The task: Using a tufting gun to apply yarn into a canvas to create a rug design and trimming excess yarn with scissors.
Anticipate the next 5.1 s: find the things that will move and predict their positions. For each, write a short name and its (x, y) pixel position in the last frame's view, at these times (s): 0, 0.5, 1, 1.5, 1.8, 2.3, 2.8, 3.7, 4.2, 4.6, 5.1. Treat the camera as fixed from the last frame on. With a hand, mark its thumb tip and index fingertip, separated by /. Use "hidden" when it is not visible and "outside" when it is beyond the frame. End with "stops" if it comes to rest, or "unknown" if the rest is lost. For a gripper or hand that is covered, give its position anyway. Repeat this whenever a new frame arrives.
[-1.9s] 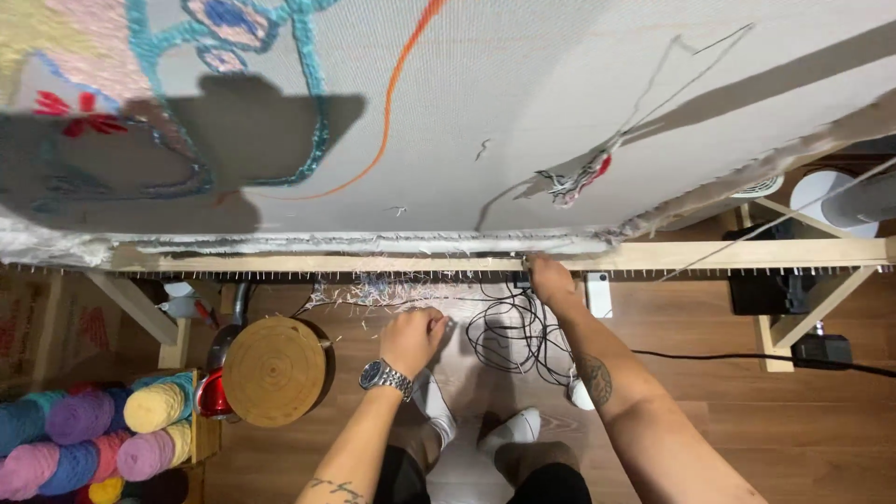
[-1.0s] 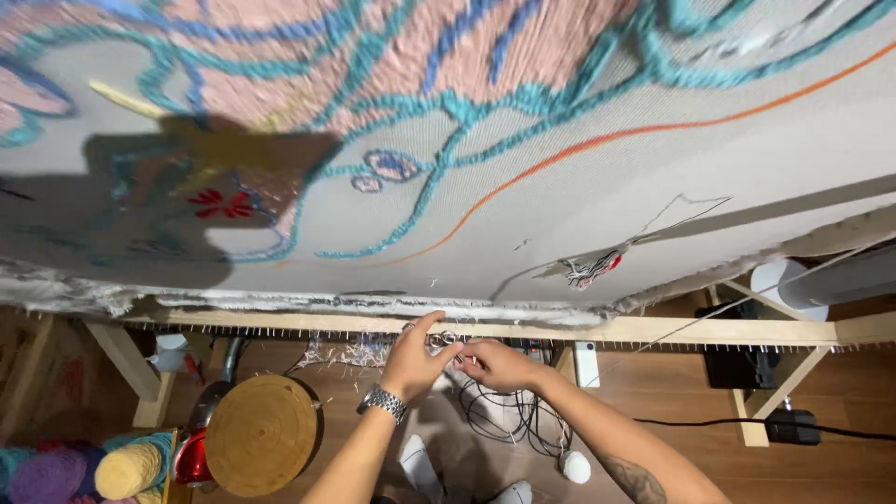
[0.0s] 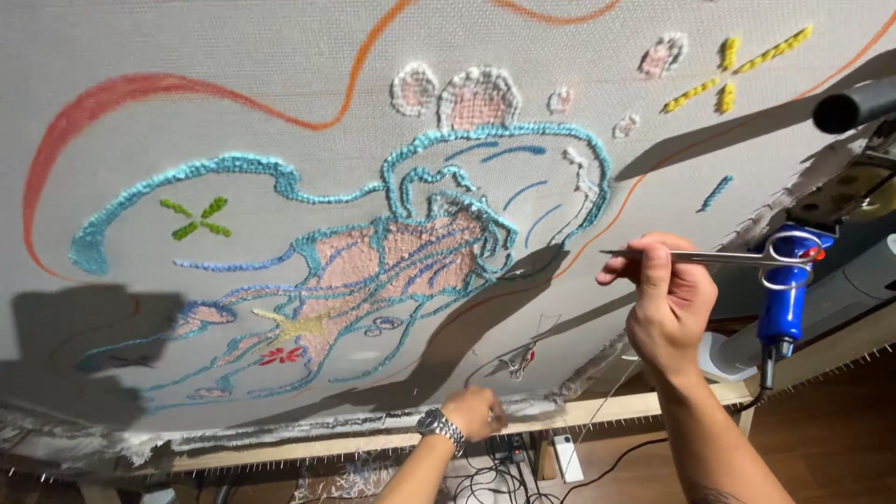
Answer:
silver metal scissors: (728, 258) (683, 253) (659, 233) (651, 237) (637, 234) (641, 234) (642, 245) (736, 254) (695, 250) (670, 248) (742, 248)
left hand: (498, 407)/(499, 406) (587, 213)/(601, 172) (573, 199)/(595, 146) (576, 181)/(594, 155) (573, 181)/(590, 157) (574, 186)/(591, 161) (576, 188)/(594, 160) (582, 199)/(595, 160) (595, 214)/(613, 183) (581, 215)/(600, 177) (587, 177)/(597, 129)
right hand: (651, 253)/(633, 249) (621, 214)/(623, 205) (603, 194)/(604, 185) (597, 195)/(598, 184) (591, 182)/(591, 174) (591, 192)/(594, 179) (591, 198)/(594, 187) (669, 212)/(653, 203) (635, 217)/(627, 210) (617, 210)/(614, 208) (693, 214)/(654, 197)

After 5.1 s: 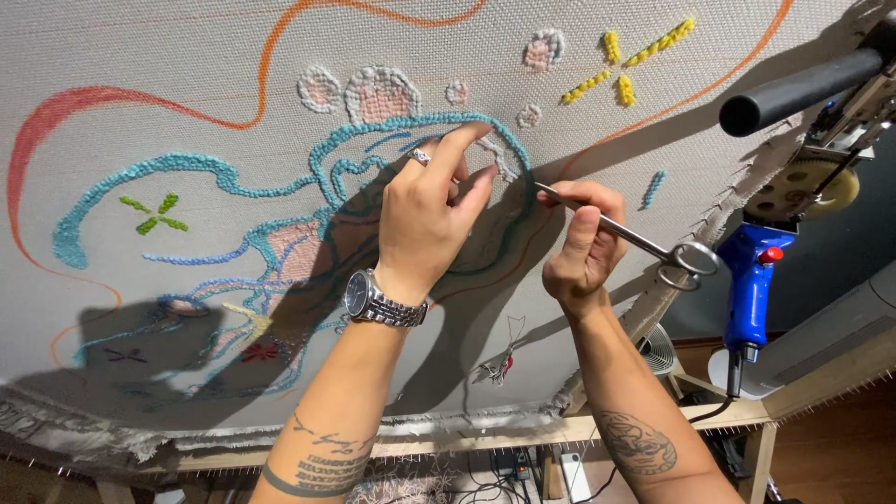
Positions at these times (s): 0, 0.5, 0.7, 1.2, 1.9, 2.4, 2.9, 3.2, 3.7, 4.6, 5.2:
silver metal scissors: (634, 238) (555, 199) (547, 191) (554, 190) (560, 197) (554, 189) (558, 191) (592, 212) (569, 203) (641, 196) (581, 284)
left hand: (490, 174)/(487, 129) (473, 160)/(472, 125) (470, 161)/(470, 124) (465, 148)/(470, 123) (462, 150)/(469, 122) (468, 144)/(473, 119) (463, 137)/(469, 123) (469, 145)/(468, 125) (476, 155)/(472, 123) (486, 158)/(476, 124) (508, 261)/(505, 206)
right hand: (589, 207)/(561, 192) (492, 159)/(487, 148) (488, 153)/(484, 143) (495, 151)/(490, 145) (503, 157)/(495, 148) (495, 148)/(491, 141) (503, 157)/(498, 152) (534, 173)/(526, 168) (514, 163)/(508, 155) (580, 181)/(543, 182) (564, 293)/(543, 313)

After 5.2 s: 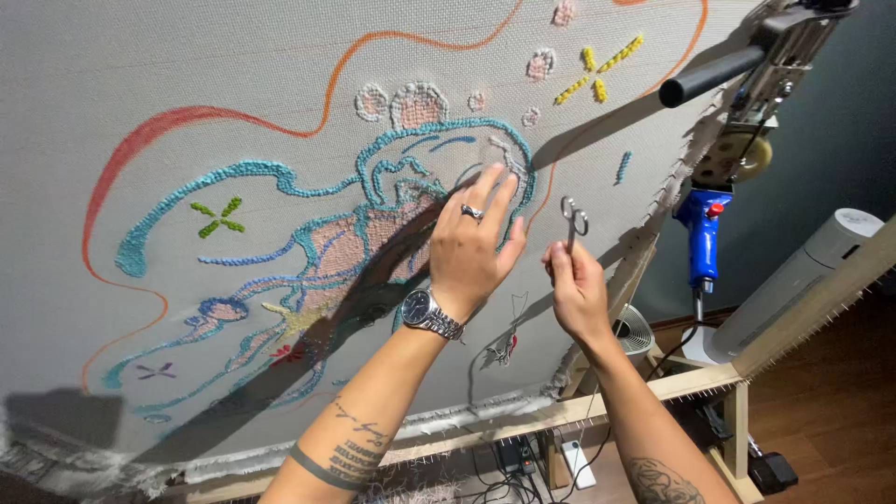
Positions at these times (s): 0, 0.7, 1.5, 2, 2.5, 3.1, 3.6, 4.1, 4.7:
silver metal scissors: (571, 235) (537, 355) (525, 390) hidden hidden hidden hidden hidden hidden
blue and silver tufting gun: (734, 147) (734, 147) (734, 147) (734, 147) (670, 250) (698, 228) (785, 273) (683, 335) (668, 350)
left hand: (519, 217)/(513, 174) (429, 462)/(418, 463) (467, 471)/(466, 462) (501, 448)/(500, 452) (644, 321)/(584, 280) (780, 279)/(736, 261) (739, 395)/(705, 459) (530, 351)/(552, 337) (538, 370)/(558, 391)
right hand: (560, 243)/(546, 265) (539, 371)/(543, 364) (531, 392)/(528, 385) (532, 434)/(525, 421) (669, 347)/(642, 360) (704, 361)/(709, 368) (804, 360)/(836, 362) (768, 428)/(743, 382) (726, 482)/(710, 456)

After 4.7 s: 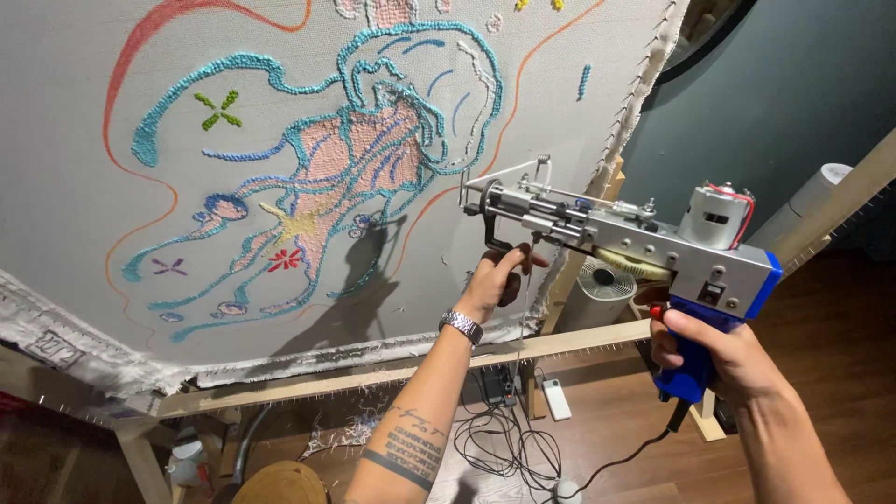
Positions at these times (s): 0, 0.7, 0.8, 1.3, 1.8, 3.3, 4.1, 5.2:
blue and silver tufting gun: (644, 252) (632, 227) (629, 228) (627, 225) (559, 224) (542, 228) (538, 227) (541, 221)
left hand: (525, 248)/(542, 269) (516, 205)/(520, 216) (515, 204)/(519, 216) (516, 202)/(518, 215) (484, 190)/(479, 193) (458, 178)/(436, 185) (451, 176)/(432, 180) (454, 165)/(435, 167)
right hand: (673, 319)/(664, 308) (613, 285)/(616, 283) (610, 283)/(611, 278) (601, 275)/(605, 275) (528, 276)/(531, 285) (554, 262)/(493, 257) (484, 270)/(485, 256) (488, 260)/(487, 252)

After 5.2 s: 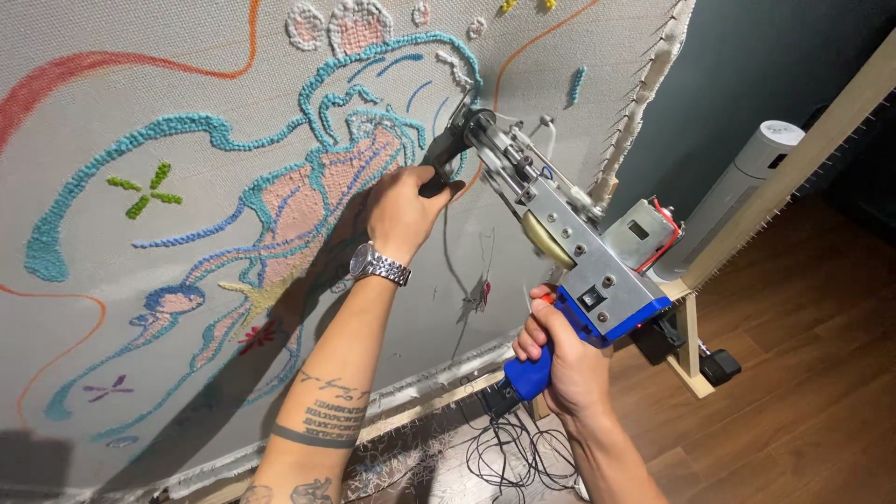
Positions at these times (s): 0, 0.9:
left hand: (453, 189)/(428, 193) (464, 184)/(439, 178)

